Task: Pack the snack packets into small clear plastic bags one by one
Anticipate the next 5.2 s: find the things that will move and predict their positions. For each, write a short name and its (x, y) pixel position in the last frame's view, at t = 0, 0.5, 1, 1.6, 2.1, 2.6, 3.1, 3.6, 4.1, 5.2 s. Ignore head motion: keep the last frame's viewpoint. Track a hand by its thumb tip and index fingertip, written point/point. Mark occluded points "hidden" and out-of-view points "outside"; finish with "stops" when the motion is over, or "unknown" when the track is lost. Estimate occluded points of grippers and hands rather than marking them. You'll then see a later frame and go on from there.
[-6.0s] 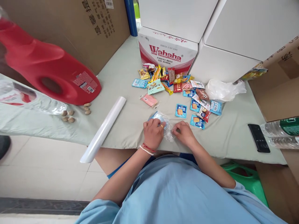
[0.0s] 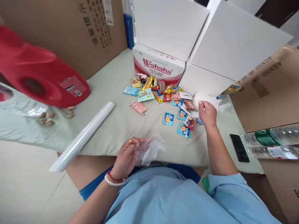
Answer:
clear plastic bag: (150, 150) (157, 138) (164, 137) (194, 136) (180, 137) (185, 144) (158, 125) (155, 132) (157, 131) (156, 138)
small crumpled clear plastic bag: (224, 108) (224, 108) (224, 108) (224, 108) (224, 108) (224, 108) (218, 118) (220, 104) (196, 114) hidden
left hand: (141, 144)/(138, 149) (143, 133)/(140, 137) (154, 147)/(149, 130) (171, 143)/(166, 123) (176, 136)/(177, 133) (181, 142)/(177, 140) (144, 131)/(139, 133) (138, 139)/(134, 141) (135, 141)/(136, 142) (140, 139)/(146, 135)
right hand: (196, 104)/(194, 105) (171, 129)/(172, 130) (179, 127)/(179, 127) (187, 125)/(185, 125) (182, 125)/(183, 128) (176, 128)/(178, 130) (210, 120)/(212, 120) (223, 107)/(222, 103) (199, 108)/(200, 108) (168, 123)/(167, 115)

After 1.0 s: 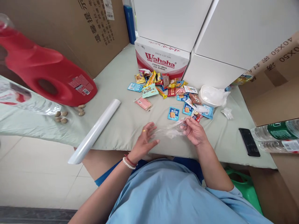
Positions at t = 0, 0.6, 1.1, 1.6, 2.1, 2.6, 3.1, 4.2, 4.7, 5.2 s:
clear plastic bag: (170, 131) (201, 130) (186, 131) (191, 138) (164, 120) (161, 126) (163, 126) (162, 132) stops
small crumpled clear plastic bag: (227, 113) (227, 113) (227, 113) (227, 113) (227, 111) (229, 96) (203, 107) hidden hidden hidden
left hand: (161, 141)/(155, 124) (178, 137)/(172, 117) (183, 130)/(183, 128) (187, 136)/(183, 134) (151, 126)/(145, 128) (145, 134)/(141, 135) (142, 135)/(143, 136) (146, 133)/(152, 130) (145, 127)/(145, 119) (148, 139)/(146, 123)
right hand: (185, 121)/(185, 121) (194, 119)/(191, 119) (188, 119)/(189, 122) (182, 122)/(184, 125) (217, 114)/(219, 113) (232, 99)/(232, 95) (206, 102)/(207, 101) (174, 117)/(172, 110) (182, 155)/(176, 154) (173, 133)/(169, 128)

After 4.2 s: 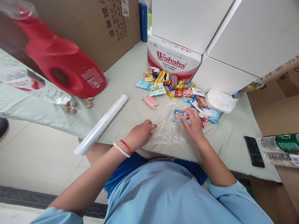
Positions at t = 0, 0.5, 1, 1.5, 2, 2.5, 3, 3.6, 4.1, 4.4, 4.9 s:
brown snack packet: (201, 101) (201, 101) (201, 101) (205, 95) (164, 126) (156, 128) (180, 120) (162, 127) stops
blue fish tofu snack packet: (178, 116) (178, 116) (178, 116) (178, 116) (178, 116) (178, 116) (178, 116) (178, 116) (178, 116) (178, 114) (191, 111)
left hand: (152, 131)/(157, 129) (151, 125)/(150, 117) (152, 137)/(152, 121) (151, 147)/(150, 122) (153, 148)/(151, 122) unknown
right hand: (180, 118)/(179, 110) (187, 157)/(180, 155) (178, 134)/(174, 129) (210, 97)/(207, 98) (171, 124)/(170, 123) (160, 136)/(156, 124) (181, 125)/(183, 116) (186, 108)/(182, 101) (189, 108)/(184, 106) (181, 115)/(180, 106) (194, 108)/(197, 107)

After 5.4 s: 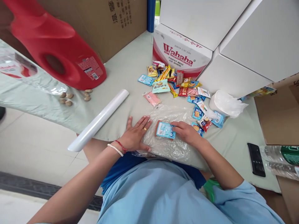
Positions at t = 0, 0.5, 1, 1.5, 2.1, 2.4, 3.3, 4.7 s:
clear plastic bag: (168, 134) (168, 133) (163, 132) (165, 132) (166, 124) (165, 125) (165, 129) (174, 131)
brown snack packet: (158, 129) (158, 129) (158, 129) (158, 129) (158, 129) (158, 129) (162, 135) hidden
left hand: (152, 148)/(152, 122) (152, 148)/(153, 122) (148, 145)/(149, 120) (139, 153)/(147, 147) (144, 122)/(141, 124) (129, 124)/(131, 117) (150, 133)/(157, 135) (163, 132)/(166, 127)
right hand: (176, 131)/(171, 133) (164, 136)/(162, 126) (171, 138)/(169, 129) (185, 154)/(180, 152) (185, 128)/(185, 133) (188, 119)/(187, 118) (169, 137)/(158, 133) (184, 135)/(184, 134)

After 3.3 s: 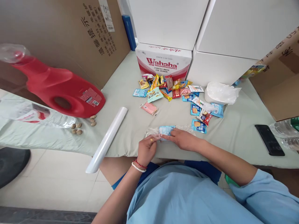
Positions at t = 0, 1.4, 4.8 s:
clear plastic bag: (167, 132) (176, 132) hidden
left hand: (154, 140)/(161, 140) (167, 135)/(168, 130) unknown
right hand: (173, 139)/(162, 137) (187, 133)/(187, 132) unknown

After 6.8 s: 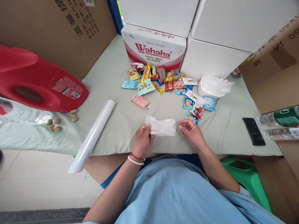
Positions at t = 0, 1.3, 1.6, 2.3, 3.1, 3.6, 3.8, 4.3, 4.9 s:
clear plastic bag: (161, 126) (176, 128) (178, 130) (167, 128) (160, 144) (160, 141) (158, 125) (158, 124) (167, 124)
left hand: (152, 123)/(150, 130) (160, 129)/(157, 135) (180, 130)/(176, 139) (146, 134)/(141, 137) (151, 142)/(153, 139) (160, 128)/(155, 133) (145, 121)/(140, 127) (129, 144)/(125, 138) (155, 138)/(154, 127)
right hand: (178, 127)/(179, 123) (186, 124)/(188, 124) (187, 127)/(188, 127) (193, 127)/(194, 128) (158, 133)/(155, 135) (166, 135)/(162, 136) (173, 129)/(169, 129) (187, 129)/(185, 125) (196, 135)/(195, 135)

